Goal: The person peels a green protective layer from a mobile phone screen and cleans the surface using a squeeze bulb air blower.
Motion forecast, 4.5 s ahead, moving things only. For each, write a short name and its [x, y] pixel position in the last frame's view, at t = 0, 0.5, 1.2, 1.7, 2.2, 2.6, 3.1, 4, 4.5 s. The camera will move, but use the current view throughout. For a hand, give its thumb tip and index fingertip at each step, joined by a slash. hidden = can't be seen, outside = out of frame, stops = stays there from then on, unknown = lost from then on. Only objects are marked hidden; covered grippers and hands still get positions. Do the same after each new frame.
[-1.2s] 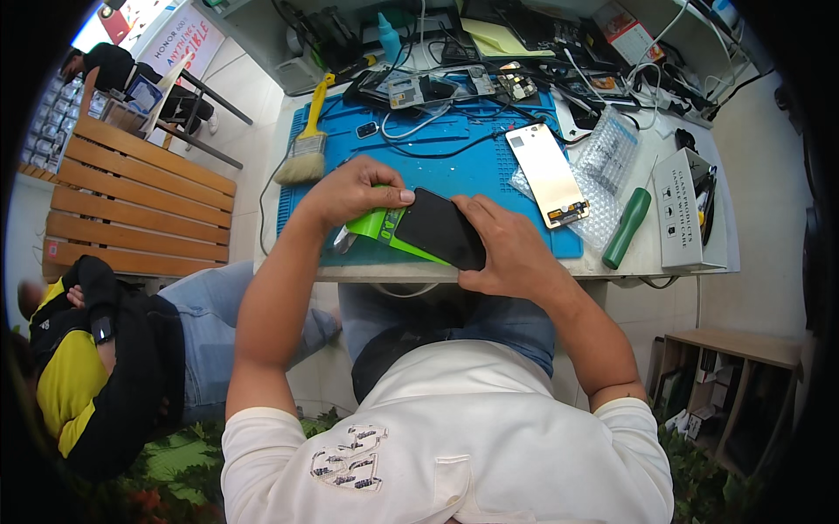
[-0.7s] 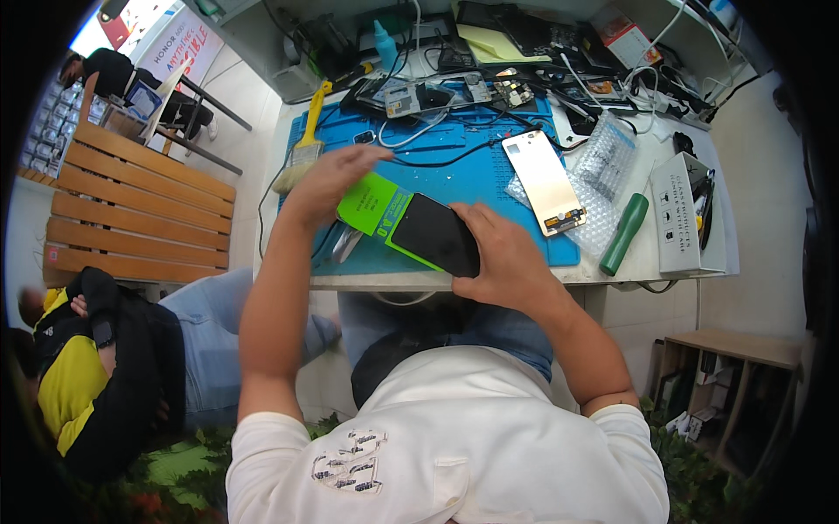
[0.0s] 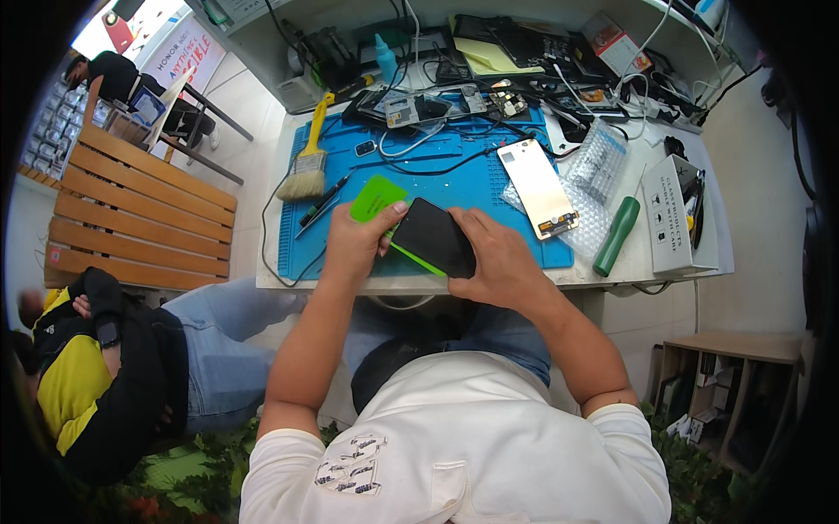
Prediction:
black mobile phone: [435, 237] [436, 237] [439, 244] [440, 247] [441, 245] [436, 241] [442, 242] [460, 218] [447, 224]
green plastic card sheet: [400, 227] [401, 225] [403, 231] [407, 235] [407, 231] [396, 202] [390, 202] [431, 167] [417, 176]
light blue squeeze bottle with nozzle: [385, 60] [385, 60] [385, 60] [385, 60] [385, 60] [385, 60] [385, 60] [316, 79] [347, 207]
left hand: [403, 203]/[398, 216] [409, 202]/[401, 212] [414, 209]/[402, 213] [417, 203]/[411, 204] [417, 195]/[411, 196] [400, 168]/[396, 163] [341, 107]/[349, 107] [340, 80]/[321, 67] [350, 224]/[339, 189]
right hand: [454, 279]/[452, 212] [454, 278]/[453, 211] [459, 285]/[448, 219] [463, 285]/[448, 221] [462, 284]/[448, 218] [458, 282]/[451, 213] [463, 280]/[451, 211] [475, 261]/[481, 195] [463, 268]/[470, 202]

